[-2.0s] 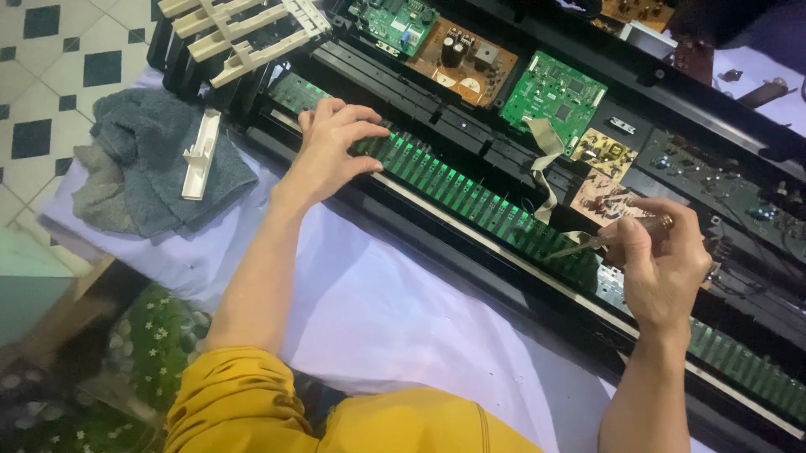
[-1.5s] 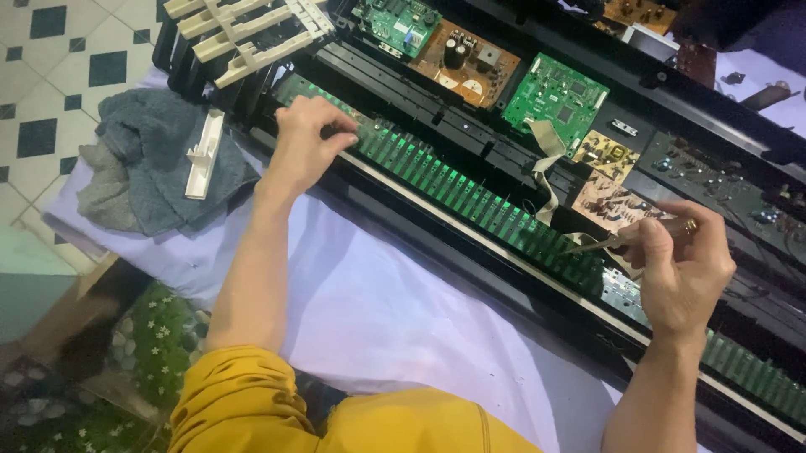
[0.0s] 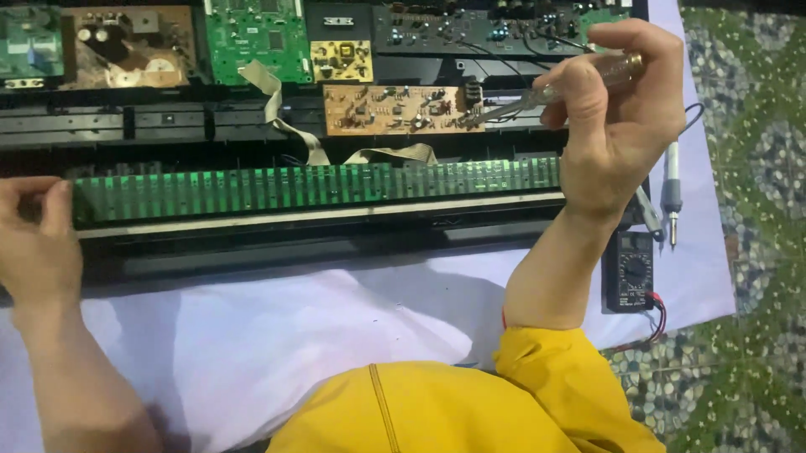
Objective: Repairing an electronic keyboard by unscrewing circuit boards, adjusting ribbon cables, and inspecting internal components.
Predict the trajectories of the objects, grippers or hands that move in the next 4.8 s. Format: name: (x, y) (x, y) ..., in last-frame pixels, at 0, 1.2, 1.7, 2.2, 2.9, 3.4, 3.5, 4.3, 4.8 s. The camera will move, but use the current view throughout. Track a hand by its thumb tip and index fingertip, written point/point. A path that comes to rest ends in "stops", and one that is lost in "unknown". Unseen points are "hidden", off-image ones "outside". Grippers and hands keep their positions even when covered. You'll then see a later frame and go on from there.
clear-handled screwdriver with brass cap: (554, 91) (474, 145) (458, 168) (544, 195) (548, 186) (546, 185) (549, 188) (450, 153) (362, 163)
left hand: (58, 184)/(56, 186) (61, 188)/(60, 185) (59, 191)/(60, 188) (61, 191)/(59, 188) (64, 191)/(61, 188) (62, 193)/(61, 187) (63, 193)/(61, 188) (134, 176)/(133, 182) (334, 197)/(324, 191)
right hand: (581, 57)/(595, 44) (476, 122)/(475, 109) (465, 161)/(458, 157) (458, 203)/(456, 156) (462, 196)/(454, 159) (459, 197)/(452, 158) (460, 199)/(453, 158) (434, 159)/(430, 148) (368, 146)/(362, 146)

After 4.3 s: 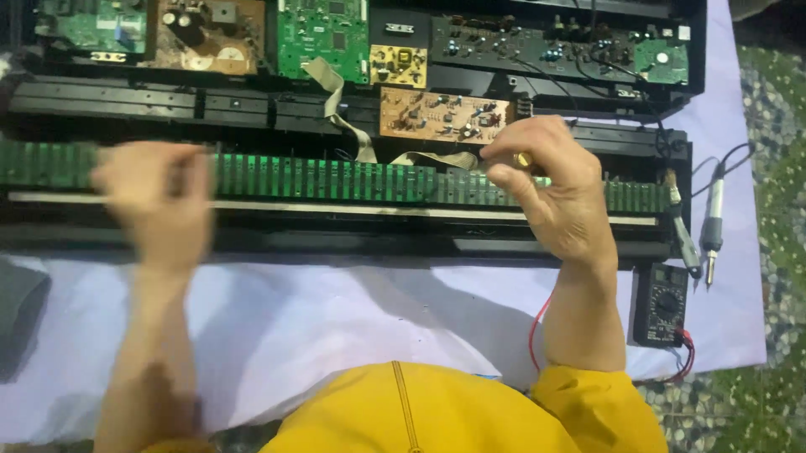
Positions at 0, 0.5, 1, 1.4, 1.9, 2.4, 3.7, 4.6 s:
clear-handled screwdriver with brass cap: (506, 165) (417, 163) (408, 167) (373, 163) (369, 158) (380, 154) (381, 161) (384, 155)
left hand: (199, 150)/(197, 155) (375, 194)/(368, 187) (375, 191)/(369, 188) (374, 193)/(369, 189) (374, 192)/(367, 190) (375, 193)/(370, 189) (375, 194)/(372, 188) (381, 198)/(371, 184)
right hand: (491, 169)/(486, 157) (426, 149)/(418, 148) (414, 150)/(405, 150) (374, 143)/(355, 146) (372, 124)/(341, 139) (346, 143)/(378, 140) (363, 152)/(359, 135) (374, 157)/(358, 135)

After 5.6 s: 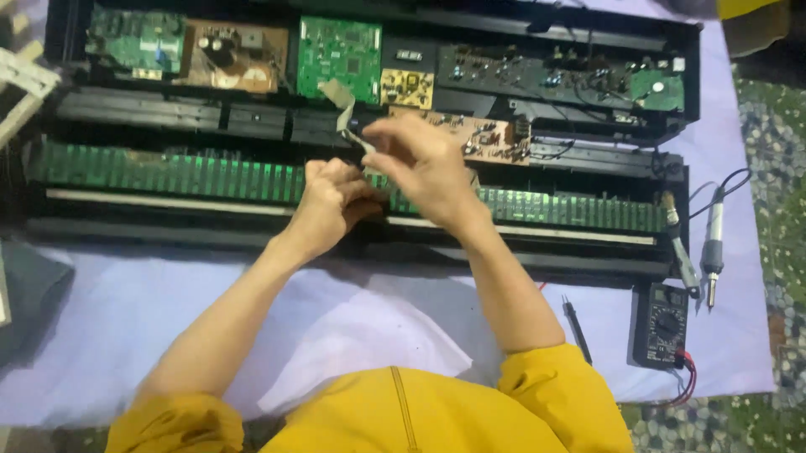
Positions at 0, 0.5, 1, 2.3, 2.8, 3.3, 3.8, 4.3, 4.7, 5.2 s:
clear-handled screwdriver with brass cap: (384, 161) (409, 172) (514, 141) (504, 147) (501, 144) (502, 147) (484, 155) (458, 159) (451, 162) (451, 162)
left hand: (385, 209)/(375, 201) (382, 198)/(375, 199) (391, 181)/(407, 181) (410, 177)/(431, 176) (416, 187)/(425, 181) (423, 187)/(427, 176) (417, 193)/(421, 189) (416, 189)/(417, 165) (415, 186)/(419, 169) (414, 188)/(420, 171)
right hand: (365, 156)/(364, 131) (396, 147)/(392, 118) (522, 103)/(543, 70) (495, 124)/(507, 84) (500, 120)/(512, 82) (502, 119)/(517, 83) (480, 131)/(481, 96) (450, 144)/(444, 107) (446, 141)/(438, 105) (444, 138)/(429, 102)

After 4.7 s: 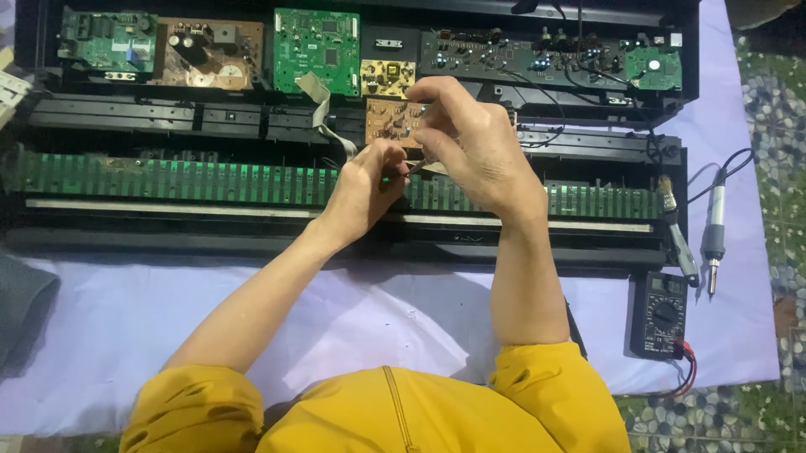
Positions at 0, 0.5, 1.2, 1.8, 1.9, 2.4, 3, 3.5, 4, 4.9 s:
clear-handled screwdriver with brass cap: (428, 155) (428, 154) (423, 141) (439, 133) (435, 133) (432, 132) (418, 145) stops
right hand: (422, 132)/(410, 95) (420, 129)/(400, 92) (407, 145)/(402, 121) (431, 127)/(434, 109) (424, 128)/(430, 115) (419, 125)/(427, 113) (404, 136)/(404, 127) (406, 130)/(414, 124) (400, 144)/(392, 125) (410, 143)/(415, 139)

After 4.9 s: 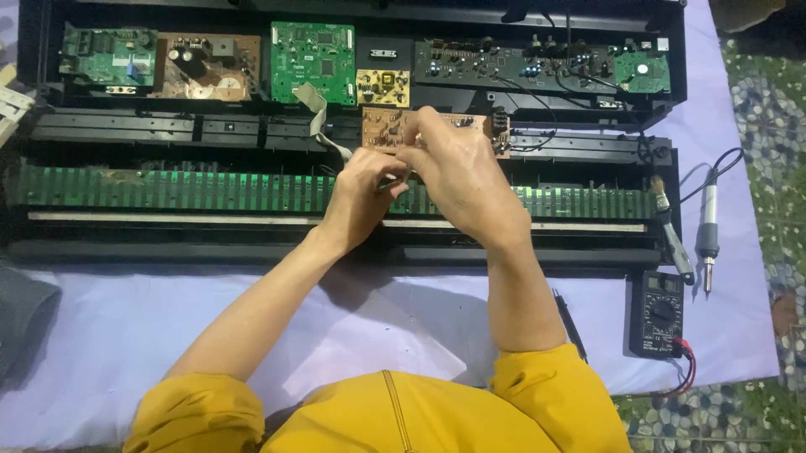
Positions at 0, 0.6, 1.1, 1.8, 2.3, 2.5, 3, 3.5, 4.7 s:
clear-handled screwdriver with brass cap: (411, 146) (433, 156) (415, 163) (409, 154) (412, 150) (402, 152) (411, 155) (401, 157) (403, 157)
right hand: (403, 149)/(408, 146) (434, 147)/(430, 140) (412, 153)/(409, 150) (396, 139)/(399, 136) (401, 135)/(418, 129) (395, 164)/(373, 139) (398, 132)/(411, 107) (399, 149)/(395, 135) (417, 105)/(405, 128)

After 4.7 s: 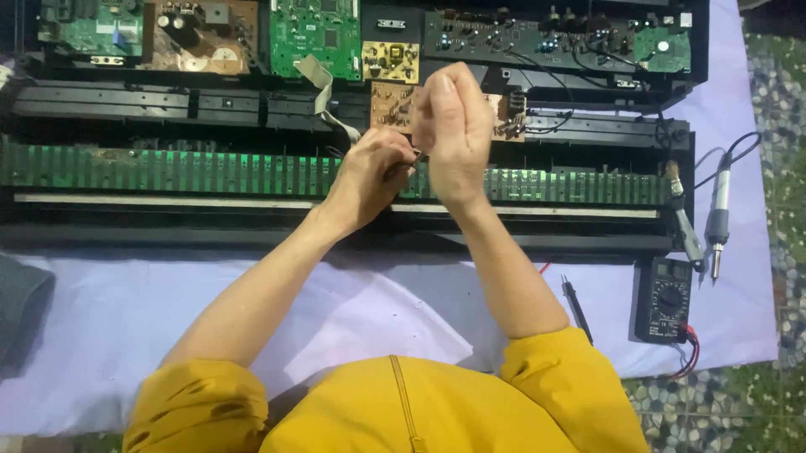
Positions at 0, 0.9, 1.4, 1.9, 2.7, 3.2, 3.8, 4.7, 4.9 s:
clear-handled screwdriver with brass cap: (422, 141) (439, 130) (444, 127) (497, 105) (485, 113) (508, 101) (498, 104) (476, 128) (495, 188)
left hand: (408, 170)/(412, 165) (412, 169)/(410, 169) (416, 173)/(414, 170) (408, 159)/(412, 152) (422, 183)/(414, 179) (341, 109)/(347, 102) (250, 60)/(256, 52) (185, 48)/(187, 32) (175, 45)/(176, 32)
right hand: (439, 84)/(424, 109) (420, 124)/(432, 113) (439, 131)/(431, 107) (518, 86)/(523, 63) (496, 88)/(496, 76) (525, 77)/(532, 52) (517, 81)/(519, 57) (476, 110)/(450, 99) (402, 199)/(401, 156)

